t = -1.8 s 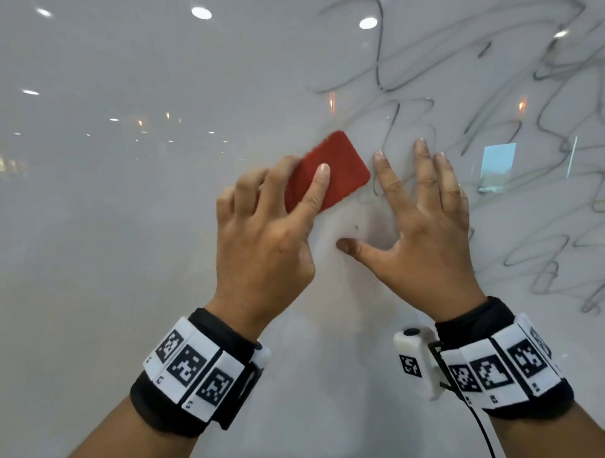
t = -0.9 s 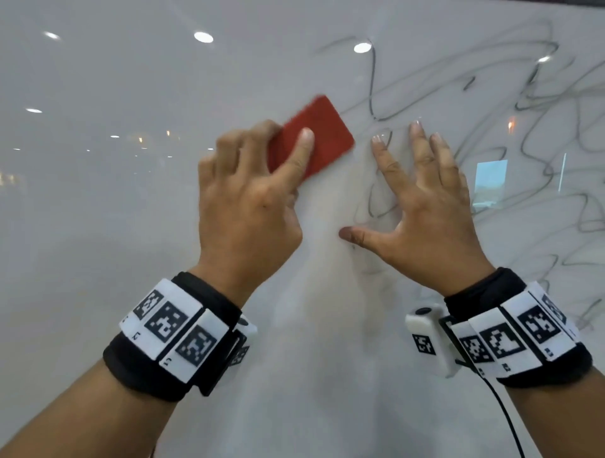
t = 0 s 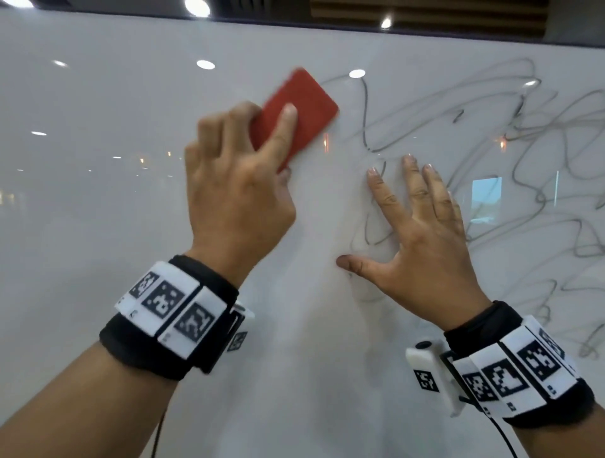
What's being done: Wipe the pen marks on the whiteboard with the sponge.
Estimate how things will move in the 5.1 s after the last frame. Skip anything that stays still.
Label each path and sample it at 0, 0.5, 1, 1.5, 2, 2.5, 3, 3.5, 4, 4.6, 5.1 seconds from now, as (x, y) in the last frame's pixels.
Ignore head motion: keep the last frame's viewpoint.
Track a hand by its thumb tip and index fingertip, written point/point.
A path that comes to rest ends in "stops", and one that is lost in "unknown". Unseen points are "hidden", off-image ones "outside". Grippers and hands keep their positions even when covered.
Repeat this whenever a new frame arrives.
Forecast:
red whiteboard sponge eraser: (281, 126) (297, 97) (329, 107) (328, 92) (327, 143) (323, 140) (347, 195) (337, 197) (317, 197) (303, 216) (334, 218)
left hand: (277, 174)/(280, 112) (300, 150)/(299, 82) (315, 148)/(329, 86) (322, 140)/(328, 74) (308, 178)/(329, 125) (310, 183)/(324, 129) (328, 221)/(356, 182) (316, 223)/(343, 184) (298, 231)/(326, 190) (285, 244)/(316, 210) (313, 248)/(343, 210)
right hand: (338, 259)/(373, 170) (338, 259)/(375, 170) (366, 233)/(403, 146) (384, 225)/(413, 130) (383, 225)/(415, 133) (385, 229)/(415, 137) (382, 233)/(418, 143) (385, 238)/(420, 146) (387, 251)/(421, 150) (389, 260)/(420, 160) (390, 262)/(421, 162)

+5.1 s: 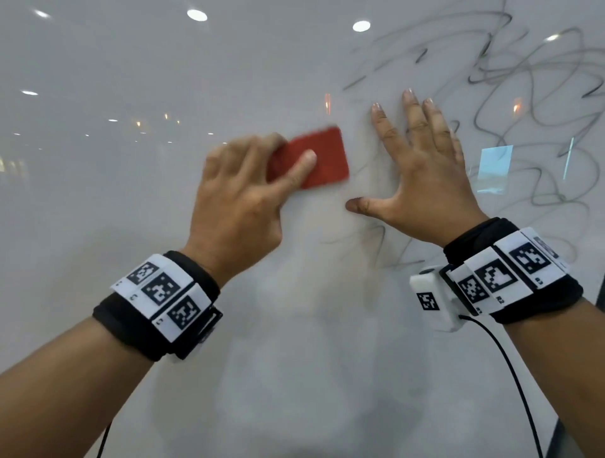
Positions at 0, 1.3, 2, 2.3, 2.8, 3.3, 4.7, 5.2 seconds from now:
red whiteboard sponge eraser: (293, 161) (290, 194) (327, 226) (334, 238) (332, 235) (361, 250) (425, 269) (415, 280)
left hand: (273, 190)/(301, 152) (274, 226)/(301, 195) (294, 238)/(335, 219) (307, 255)/(351, 242) (317, 251)/(301, 173) (316, 258)/(295, 173) (371, 297)/(358, 209) (385, 294)/(362, 211)
right hand: (347, 204)/(379, 105) (374, 221)/(395, 122) (378, 215)/(395, 128) (374, 219)/(389, 165) (334, 262)/(352, 227) (342, 272)/(361, 239) (408, 283)/(424, 264) (396, 289)/(413, 273)

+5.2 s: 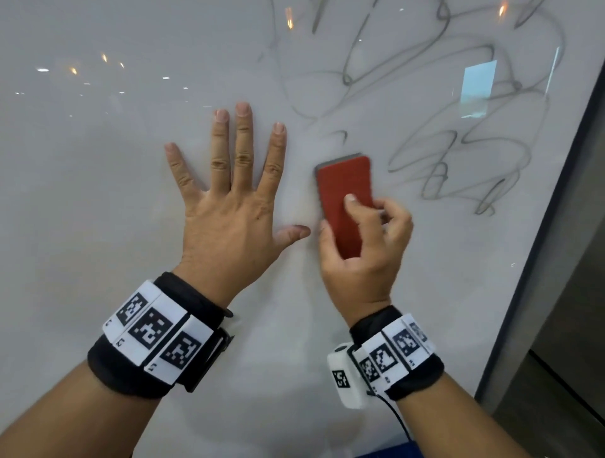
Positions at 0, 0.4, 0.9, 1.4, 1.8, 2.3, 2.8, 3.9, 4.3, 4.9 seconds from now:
red whiteboard sponge eraser: (348, 207) (340, 217) (369, 206) (399, 202) (408, 210) (369, 227) (432, 211) (469, 227) (486, 228) (459, 222)
left hand: (313, 226)/(272, 127) (312, 228)/(280, 135) (310, 232)/(290, 142) (325, 250)/(315, 155) (335, 259)/(328, 159) (340, 260)/(340, 156) (352, 261)/(361, 165) (371, 261)/(387, 161) (377, 260)/(399, 161) (382, 261)/(409, 169)
right hand: (328, 220)/(346, 199) (325, 235)/(340, 210) (352, 226)/(367, 202) (373, 218)/(396, 196) (382, 226)/(403, 202) (360, 247)/(372, 221) (407, 230)/(428, 209) (444, 241)/(465, 221) (459, 239)/(484, 221) (443, 237)/(463, 216)

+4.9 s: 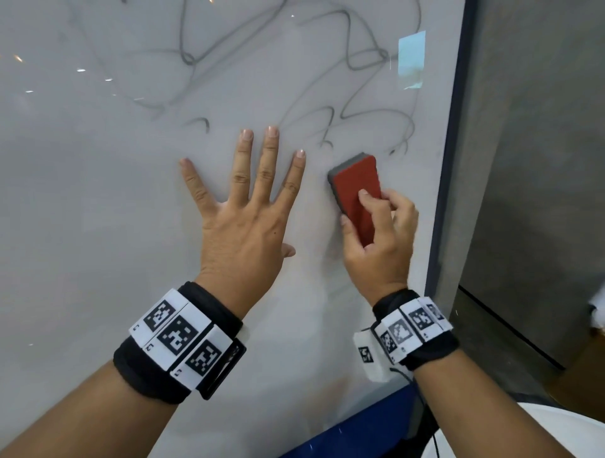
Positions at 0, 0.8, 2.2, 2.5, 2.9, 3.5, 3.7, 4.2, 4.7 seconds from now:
red whiteboard sponge eraser: (359, 199) (348, 183) (294, 155) (226, 170) (192, 176) (216, 136) (184, 135) (96, 128) (33, 73)
left hand: (291, 249)/(293, 152) (290, 250)/(291, 157) (171, 248)/(92, 139) (159, 247)/(78, 136) (143, 237)/(45, 113) (143, 236)/(50, 117) (137, 236)/(43, 117) (131, 195)/(82, 99) (19, 146)/(46, 60)
right hand: (348, 216)/(362, 192) (333, 202)/(349, 178) (268, 172)/(290, 146) (211, 192)/(223, 161) (183, 199)/(189, 167) (191, 157)/(210, 122) (159, 163)/(179, 127) (167, 136)/(159, 94) (172, 158)/(204, 71)

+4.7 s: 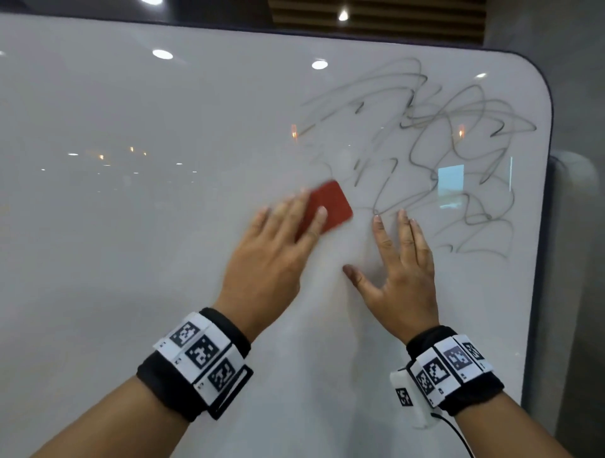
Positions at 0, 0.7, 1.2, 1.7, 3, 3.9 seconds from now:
red whiteboard sponge eraser: (305, 215) (304, 187) (279, 145) (312, 159) (344, 150) (370, 100)
left hand: (284, 250)/(311, 209) (278, 217)/(314, 180) (260, 190)/(288, 142) (290, 192)/(322, 151) (320, 173)/(362, 150) (325, 170)/(288, 89)
right hand: (349, 265)/(379, 218) (356, 249)/(385, 208) (347, 224)/(374, 172) (347, 226)/(375, 174) (360, 217)/(389, 180) (372, 136)/(379, 100)

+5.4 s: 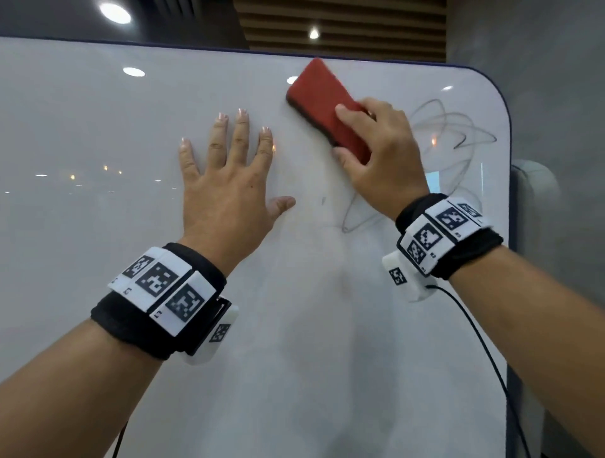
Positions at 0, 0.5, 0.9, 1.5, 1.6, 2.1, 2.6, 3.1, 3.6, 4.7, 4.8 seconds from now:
red whiteboard sponge eraser: (332, 111) (343, 135) (353, 146) (307, 220) (335, 212) (345, 242) (332, 266) (327, 262) (331, 245) (382, 223) (407, 267)
left hand: (291, 192)/(262, 123) (291, 205)/(263, 142) (293, 212)/(263, 148) (279, 242)/(253, 183) (278, 246)/(252, 187) (290, 255)/(257, 194) (297, 256)/(263, 195) (355, 266)/(343, 213) (333, 269)/(342, 229) (388, 241)/(403, 216) (411, 281)/(428, 259)
right hand: (342, 149)/(348, 109) (341, 176)/(353, 140) (338, 183)/(357, 151) (304, 260)/(317, 224) (327, 251)/(342, 218) (327, 277)/(348, 247) (322, 299)/(342, 270) (340, 296)/(334, 288) (407, 285)/(416, 274) (424, 298)/(454, 275) (424, 299)/(455, 275)

